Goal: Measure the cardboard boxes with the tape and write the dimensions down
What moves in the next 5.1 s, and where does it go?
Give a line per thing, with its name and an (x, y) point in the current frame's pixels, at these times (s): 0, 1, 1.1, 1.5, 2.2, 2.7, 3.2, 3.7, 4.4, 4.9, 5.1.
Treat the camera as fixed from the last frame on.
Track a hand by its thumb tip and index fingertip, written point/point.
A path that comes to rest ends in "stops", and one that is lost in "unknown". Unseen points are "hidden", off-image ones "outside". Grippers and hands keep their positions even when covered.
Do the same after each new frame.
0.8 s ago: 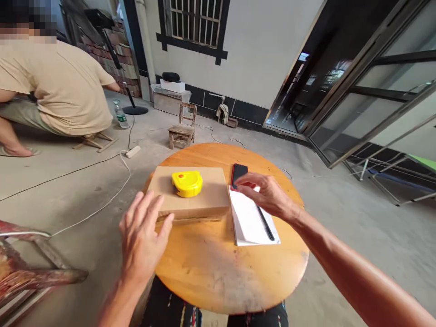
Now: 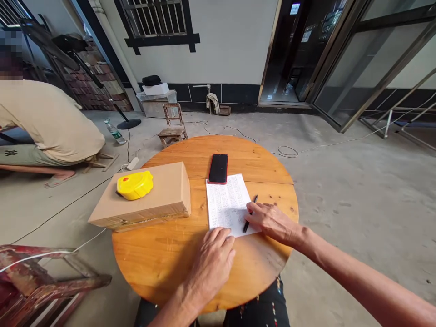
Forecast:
black pen: (250, 213) (268, 217) (282, 222) (279, 225) (269, 230) stops
left hand: (229, 249)/(236, 244) (233, 239)/(243, 231) (231, 240)/(242, 232) (235, 240)/(243, 231) (234, 239)/(242, 237) (235, 240)/(242, 239) (235, 240)/(243, 232) stops
right hand: (258, 216)/(253, 224) (263, 214)/(261, 216) (264, 217)/(265, 219) (258, 221)/(256, 226) (250, 224)/(246, 228) (248, 224)/(245, 228) (252, 223)/(248, 227) stops

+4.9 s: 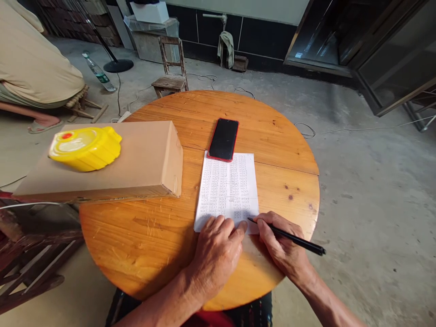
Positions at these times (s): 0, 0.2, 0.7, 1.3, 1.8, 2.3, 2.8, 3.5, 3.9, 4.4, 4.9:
black pen: (287, 235) (286, 235) (286, 234) (290, 234) (290, 234) (294, 234) (290, 233) (289, 233) (289, 233) (299, 234) (256, 198)
right hand: (261, 221)/(254, 224) (261, 221)/(254, 224) (260, 220)/(254, 224) (263, 221)/(256, 225) (262, 220)/(256, 224) (266, 219)/(259, 223) (264, 219)/(257, 222) (264, 219)/(256, 223) (264, 220)/(257, 224) (273, 214)/(270, 213) (258, 198)/(245, 185)

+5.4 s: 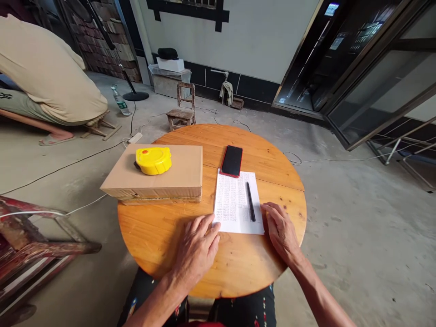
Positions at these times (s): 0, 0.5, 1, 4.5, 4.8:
yellow tape measure: (153, 161) (153, 161) (153, 161) hidden (227, 183)
brown cardboard box: (157, 174) (157, 174) (157, 174) (178, 194) (181, 192)
left hand: (215, 234)/(222, 226) (216, 239)/(224, 231) (174, 237)/(180, 222) (117, 192)/(109, 172) (120, 193)/(114, 173)
right hand: (271, 214)/(260, 207) (273, 216)/(263, 211) (241, 198)/(237, 193) unknown

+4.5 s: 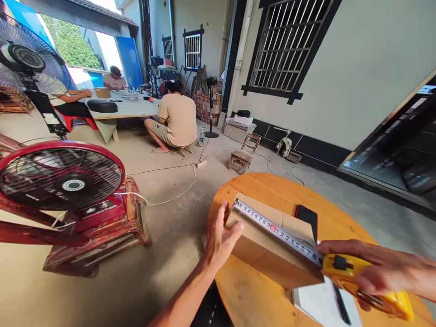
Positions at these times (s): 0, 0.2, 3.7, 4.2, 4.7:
yellow tape measure: hidden (347, 263) hidden hidden outside
left hand: (240, 223)/(229, 202) (238, 224)/(229, 204) (239, 233)/(241, 213) (239, 234)/(242, 213) (241, 230)/(243, 211)

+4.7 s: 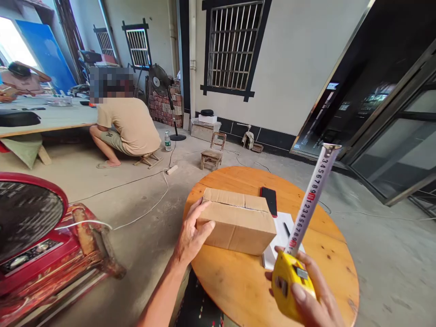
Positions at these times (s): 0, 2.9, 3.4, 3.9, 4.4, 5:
yellow tape measure: (292, 286) hidden hidden hidden (222, 205) (225, 201)
brown cardboard box: (236, 221) (224, 215) stops
left hand: (210, 221)/(210, 204) (204, 223)/(196, 206) (188, 221)/(188, 211) (219, 253)/(224, 244) (216, 240)/(217, 221) (221, 227)/(220, 214)

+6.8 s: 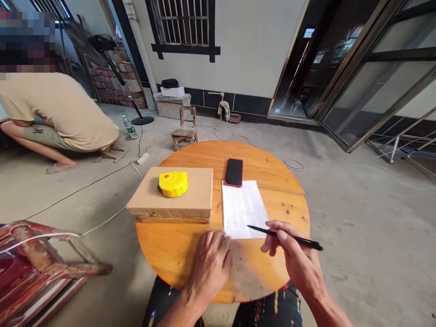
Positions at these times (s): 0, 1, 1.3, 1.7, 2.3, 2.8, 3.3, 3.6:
black pen: (286, 237) (242, 224) stops
right hand: (281, 228)/(273, 225) (233, 225)/(231, 232) stops

